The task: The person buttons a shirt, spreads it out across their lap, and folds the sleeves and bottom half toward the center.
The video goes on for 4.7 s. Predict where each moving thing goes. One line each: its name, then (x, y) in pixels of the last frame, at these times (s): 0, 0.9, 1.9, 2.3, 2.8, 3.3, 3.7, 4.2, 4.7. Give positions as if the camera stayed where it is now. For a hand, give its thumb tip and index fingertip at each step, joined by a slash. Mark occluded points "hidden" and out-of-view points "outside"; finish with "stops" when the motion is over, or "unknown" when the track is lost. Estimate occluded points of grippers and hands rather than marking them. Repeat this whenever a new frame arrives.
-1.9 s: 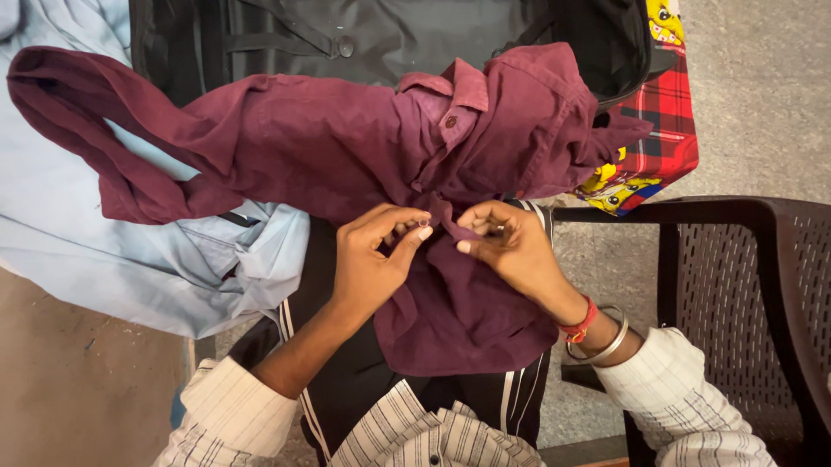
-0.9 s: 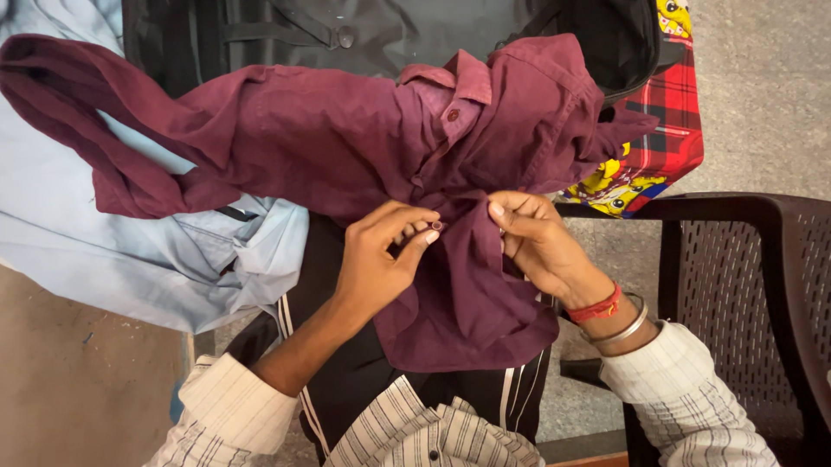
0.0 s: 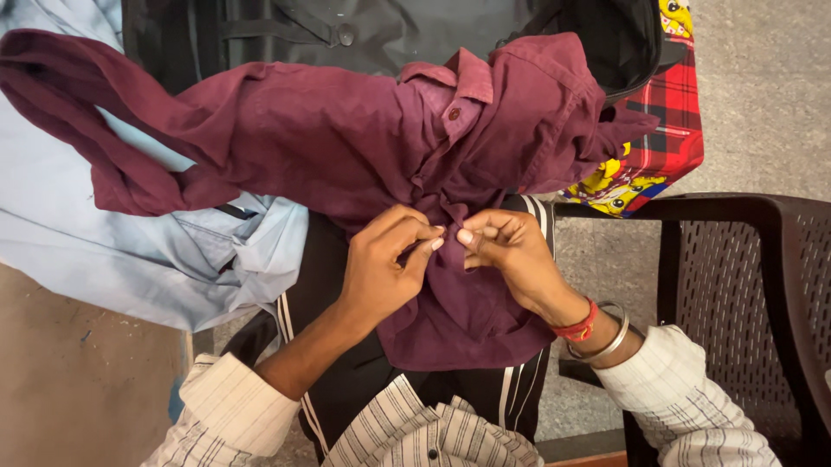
left hand: (436, 238)/(433, 232) (432, 234)/(432, 225) (425, 232)/(428, 223) (432, 242)/(432, 237) (432, 238)/(431, 238) (417, 215)/(421, 213) (436, 239)/(415, 208) (399, 216)/(399, 211) (396, 216)/(403, 206)
right hand: (465, 235)/(462, 232) (471, 228)/(457, 230) (457, 239)/(443, 234) (446, 252)/(445, 250) (445, 255)/(450, 247) (443, 266)/(450, 241) (480, 213)/(472, 209) (487, 207)/(492, 189) (452, 246)/(447, 229)

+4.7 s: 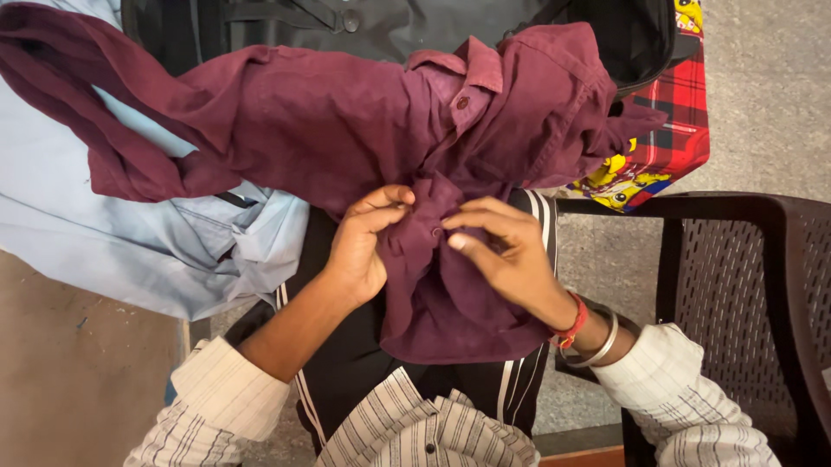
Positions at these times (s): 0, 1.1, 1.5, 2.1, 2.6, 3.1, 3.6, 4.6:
left hand: (400, 210)/(407, 199) (434, 220)/(435, 201) (427, 225)/(441, 207) (450, 238)/(452, 220) (447, 238)/(443, 227) (447, 246)/(445, 236) (444, 242)/(441, 233) (431, 232)/(421, 226)
right hand: (456, 240)/(452, 224) (464, 227)/(455, 209) (465, 227)/(464, 206) (467, 227)/(472, 216) (467, 228)/(470, 216) (464, 228)/(470, 209) (462, 232)/(466, 209) (459, 237)/(467, 226)

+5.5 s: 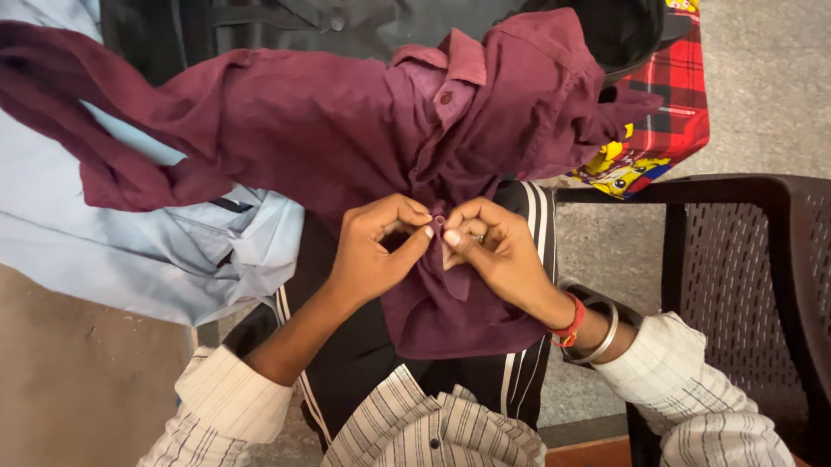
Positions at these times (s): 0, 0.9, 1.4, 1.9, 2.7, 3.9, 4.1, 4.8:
maroon button-up shirt: (406, 154) (406, 156) (409, 157) (428, 181) (454, 183) (586, 252) (602, 231) (436, 279)
left hand: (429, 227)/(420, 223) (430, 239)/(420, 202) (423, 231)/(434, 239) (489, 404)/(512, 399) (421, 244)/(389, 256) (450, 353)/(457, 287) (398, 288)/(405, 254) (287, 455)/(295, 425)
right hand: (452, 235)/(449, 228) (503, 199)/(484, 193) (502, 191)/(493, 191) (447, 240)/(456, 197) (496, 210)/(498, 175) (646, 272)/(649, 187) (707, 274)/(721, 196) (587, 319)/(604, 265)

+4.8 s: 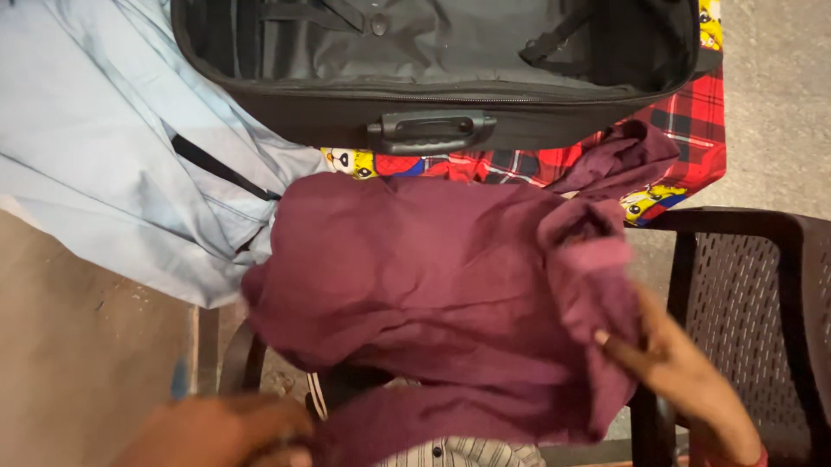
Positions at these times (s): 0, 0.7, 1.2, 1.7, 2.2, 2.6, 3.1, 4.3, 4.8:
maroon button-up shirt: (454, 285) (442, 289) (438, 273) (452, 261) (462, 259) (455, 250) (464, 273) (458, 328) (484, 294)
left hand: (296, 449)/(304, 420) (302, 212)/(288, 200) (329, 343)/(319, 284) (240, 274)/(276, 226) (287, 233)/(288, 226) (401, 405)/(402, 372) (454, 373)/(469, 336) (300, 408)/(274, 396) (255, 238)/(253, 215)
right hand: (601, 337)/(621, 285) (560, 273)/(567, 223) (510, 365)/(518, 310) (567, 326)/(554, 303) (494, 399)/(482, 361) (479, 384)/(449, 334) (572, 402)/(543, 376) outside/(518, 417) (673, 323)/(662, 315)

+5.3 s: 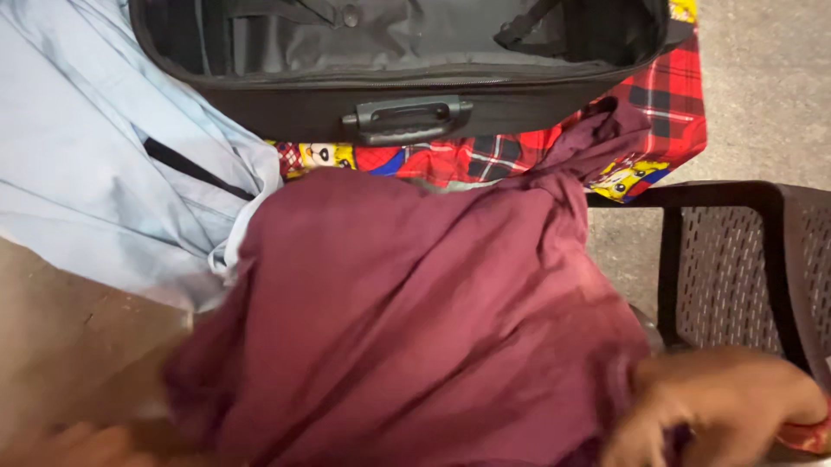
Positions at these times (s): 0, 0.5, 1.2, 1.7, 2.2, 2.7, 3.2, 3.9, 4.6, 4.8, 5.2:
maroon button-up shirt: (422, 318) (417, 305) (402, 274) (401, 277) (406, 272) (416, 282) (434, 282) (426, 282) (405, 281) stops
left hand: (225, 255)/(221, 218) (326, 224)/(315, 183) (216, 171)/(171, 132) (282, 393)/(305, 367) (427, 332)/(432, 322) (546, 156)/(536, 153) (581, 176)/(570, 168) (326, 313)/(348, 246) (249, 248)/(226, 159) (229, 201)/(199, 172) (192, 207)/(195, 167)
right hand: outside/(654, 455) (550, 214)/(554, 193) (580, 179)/(594, 163) (574, 180)/(583, 168) (619, 144)/(609, 148) (636, 149)/(635, 155) (534, 255)/(533, 242) (544, 221)/(558, 174) (567, 206)/(569, 195) (574, 205)/(574, 193) (581, 203)/(585, 192)

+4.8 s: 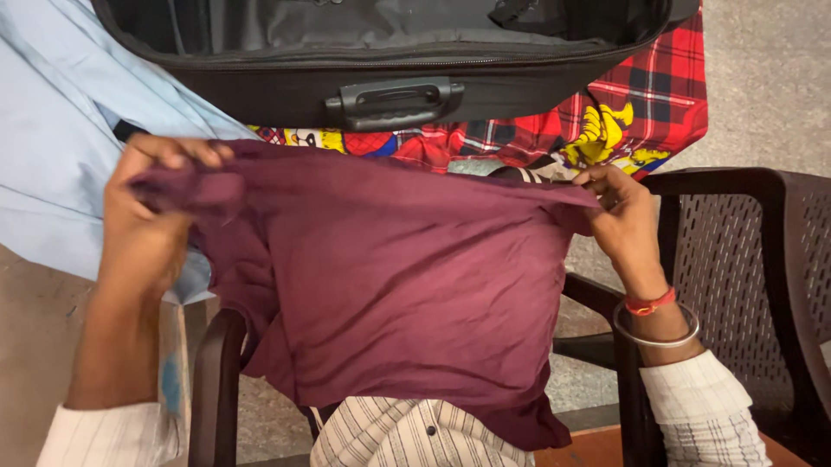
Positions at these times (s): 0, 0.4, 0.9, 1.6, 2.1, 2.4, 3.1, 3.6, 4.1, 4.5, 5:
left hand: (217, 192)/(184, 161) (178, 198)/(181, 155) (195, 197)/(201, 183) (216, 215)/(203, 163) (152, 177)/(147, 165) (174, 226)/(173, 214) (341, 313)/(346, 298) (451, 396)/(461, 393) (462, 388)/(468, 386) (512, 427)/(542, 354) (505, 366)/(524, 354)
right hand: (577, 195)/(577, 183) (585, 194)/(589, 182) (590, 200)/(592, 185) (570, 235)/(571, 218) (589, 202)/(596, 189) (577, 221)/(583, 213) (612, 253)/(615, 246) (533, 360)/(519, 364) (551, 364)/(533, 356) (558, 356)/(546, 347) (657, 328)/(651, 321)

